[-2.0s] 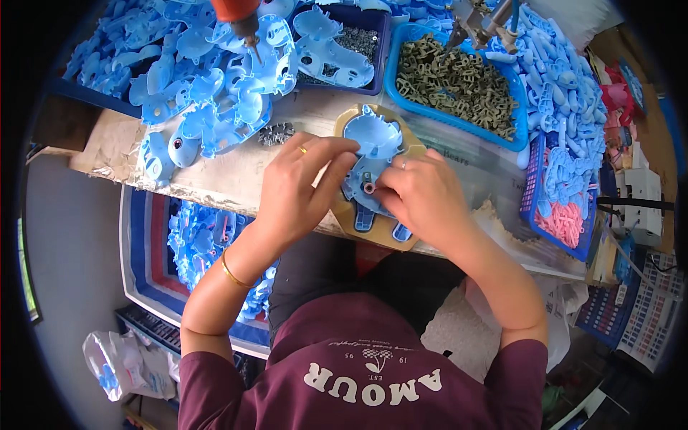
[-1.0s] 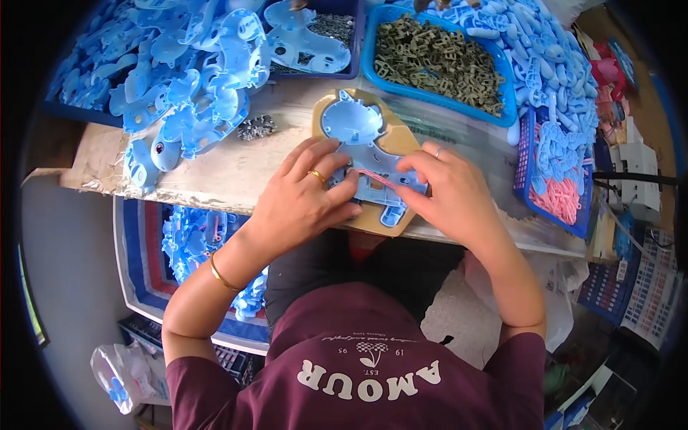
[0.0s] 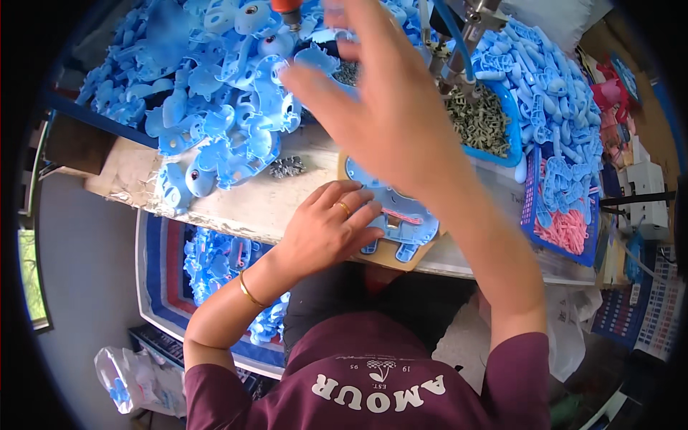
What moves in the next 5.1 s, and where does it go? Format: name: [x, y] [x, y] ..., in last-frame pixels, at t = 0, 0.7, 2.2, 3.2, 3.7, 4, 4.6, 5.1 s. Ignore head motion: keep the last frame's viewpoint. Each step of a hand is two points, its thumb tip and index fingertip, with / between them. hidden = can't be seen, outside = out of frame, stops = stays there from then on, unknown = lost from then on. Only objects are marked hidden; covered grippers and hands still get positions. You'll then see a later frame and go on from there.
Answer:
orange electric screwdriver: [286, 4] [410, 10] [500, 91] [487, 129] [368, 69] stops
black and silver pneumatic screwdriver with blue hose: [468, 32] [468, 32] [468, 32] [468, 32] [468, 32] [468, 32] [448, 114] [439, 128]
left hand: [373, 230]/[375, 204] [368, 71]/[369, 71] [418, 217]/[415, 204] [404, 237]/[406, 220] [377, 239]/[390, 213] [379, 242]/[396, 214] [388, 243]/[394, 212] [386, 242]/[393, 212]
right hand: [295, 63]/[330, 2] [370, 41]/[395, 5] [435, 120]/[419, 93] [433, 161]/[429, 143] [400, 84]/[412, 10] unknown

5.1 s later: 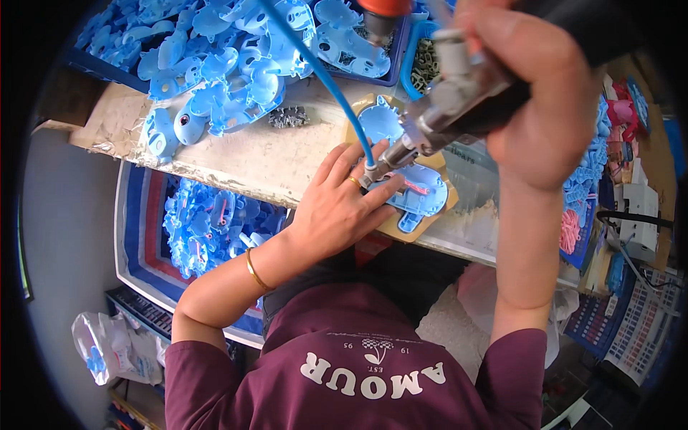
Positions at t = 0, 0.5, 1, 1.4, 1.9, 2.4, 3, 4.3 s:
blue toy body shell: [400, 174] [405, 169] [201, 250] hidden hidden hidden hidden hidden
pink plastic lever: [413, 186] [417, 185] [213, 265] hidden hidden hidden hidden hidden
black and silver pneumatic screwdriver with blue hose: [473, 97] [505, 54] outside stops
blue toy leg piece: hidden hidden [547, 126] [544, 152] [447, 222] [427, 218] [416, 221] [418, 197]
blue toy leg piece: hidden hidden hidden hidden hidden hidden [545, 185] [447, 171]
left hand: [385, 211]/[397, 179] [367, 204]/[373, 187] [185, 296]/[179, 278] [307, 236]/[327, 205] [418, 250]/[443, 234] [402, 246]/[424, 225] [390, 246]/[410, 228] [396, 238]/[414, 217]

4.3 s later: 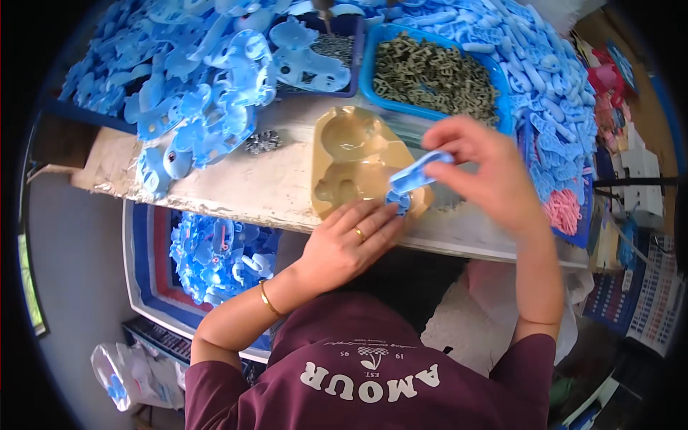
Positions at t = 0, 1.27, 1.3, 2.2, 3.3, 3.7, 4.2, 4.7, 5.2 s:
blue toy leg piece: [398, 202] [390, 228] stops
blue toy leg piece: [419, 172] hidden hidden hidden hidden hidden hidden [351, 222] [351, 222]
blue toy body shell: hidden [256, 175] [266, 178] [377, 180] [370, 176] stops
small olive plastic clip: hidden hidden hidden hidden [425, 91] [442, 91] [431, 165] [413, 173] [397, 181]
left hand: [383, 245]/[397, 222] [200, 175]/[249, 171] [213, 172]/[265, 171] [382, 219]/[387, 171] [379, 220]/[393, 175] [380, 220]/[393, 174] [407, 177]/[420, 148] [373, 164]/[379, 157] [389, 165]/[394, 166]
right hand: [433, 164]/[430, 149] [336, 207]/[317, 169] [337, 210]/[318, 169] [408, 224]/[411, 173] [424, 95]/[425, 87] [444, 93]/[446, 88] [452, 178]/[452, 162] [560, 217]/[563, 214] [527, 189]/[531, 184]

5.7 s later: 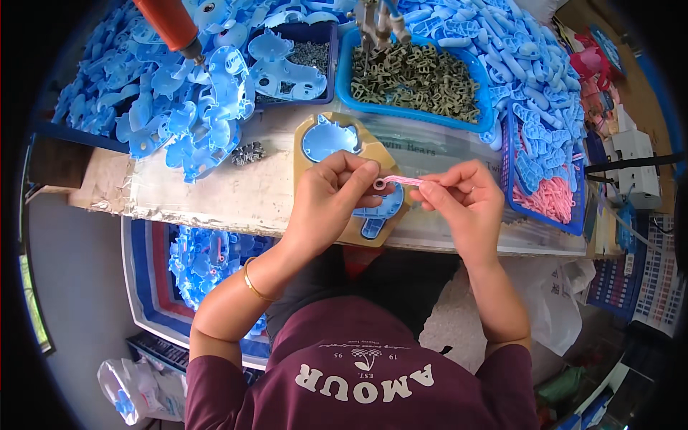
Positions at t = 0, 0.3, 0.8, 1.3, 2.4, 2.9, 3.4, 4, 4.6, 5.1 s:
orange electric screwdriver: [167, 19] [167, 19] [167, 19] [167, 19] [167, 19] [167, 19] [167, 19] outside outside [418, 1]
small olive plastic clip: [376, 186] [375, 189] [351, 192] [329, 181] hidden hidden hidden [325, 187] stops
pink plastic lever: [402, 181] [398, 184] [372, 195] [346, 189] [355, 192] stops
left hand: [370, 163]/[376, 170] [369, 168]/[374, 174] [350, 169]/[355, 170] [307, 158]/[309, 147] [331, 218]/[339, 190] [332, 218]/[340, 191] [337, 217]/[338, 190] [307, 68]/[312, 64] [315, 49]/[318, 49] [370, 159]/[361, 146]
right hand: [427, 184]/[443, 181] [421, 190]/[427, 178] [374, 203]/[372, 188] [345, 196]/[351, 188] [378, 202]/[382, 197] [381, 196]/[387, 197] [319, 144]/[325, 114] outside [336, 4]/outside [313, 58]/[322, 33]

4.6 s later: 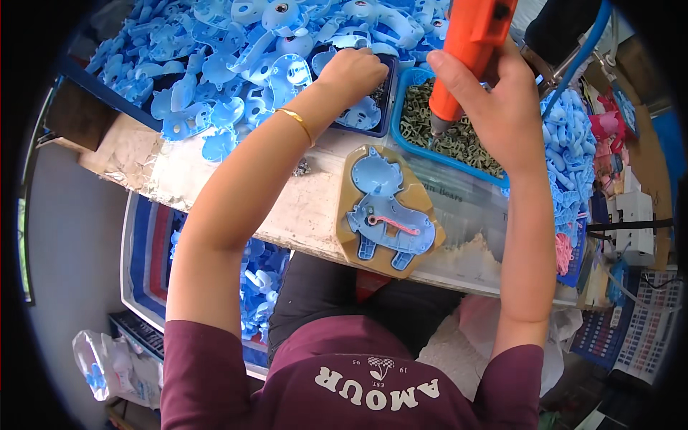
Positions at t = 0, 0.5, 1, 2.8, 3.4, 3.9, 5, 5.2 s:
orange electric screwdriver: [471, 43] [504, 84] [525, 118] outside stops
black and silver pneumatic screwdriver with blue hose: [559, 43] hidden hidden [480, 68] [467, 139] [455, 151] outside outside
left hand: [370, 78]/[372, 78] [410, 198]/[407, 184] [420, 236]/[417, 212] [379, 250]/[394, 226] [379, 251]/[391, 222] [378, 252]/[392, 223] [186, 264]/[181, 235] [238, 264]/[239, 230]
right hand: [432, 59]/[449, 33] [425, 116]/[423, 88] [451, 151]/[439, 116] unknown

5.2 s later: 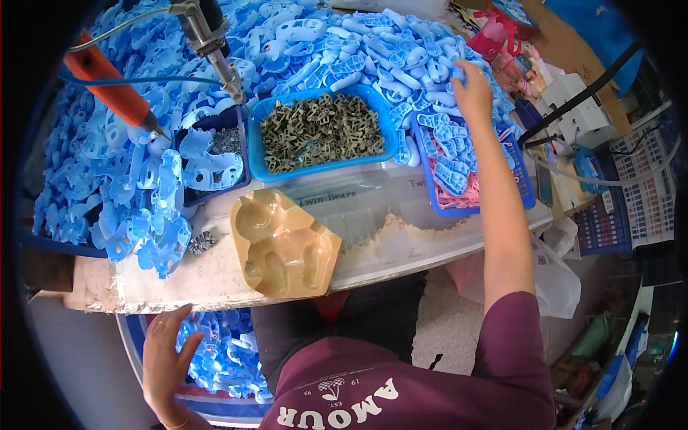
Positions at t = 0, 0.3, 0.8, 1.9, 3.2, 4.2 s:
blue toy leg piece: [457, 73] [476, 86] [325, 239] [272, 268] [269, 282] [269, 282]
blue toy leg piece: hidden hidden hidden [349, 191] [318, 266] [318, 281]
blue toy body shell: hidden hidden hidden hidden [167, 232] [276, 244]
left hand: [197, 337]/[187, 311] [270, 310]/[271, 282] [324, 257]/[336, 228] [286, 290]/[286, 273] [163, 228]/[158, 219] [272, 275]/[259, 236]
right hand: [455, 83]/[460, 62] [470, 99]/[480, 86] [411, 138]/[410, 127] [367, 169]/[356, 180] [314, 254]/[305, 249] [315, 273]/[290, 227]

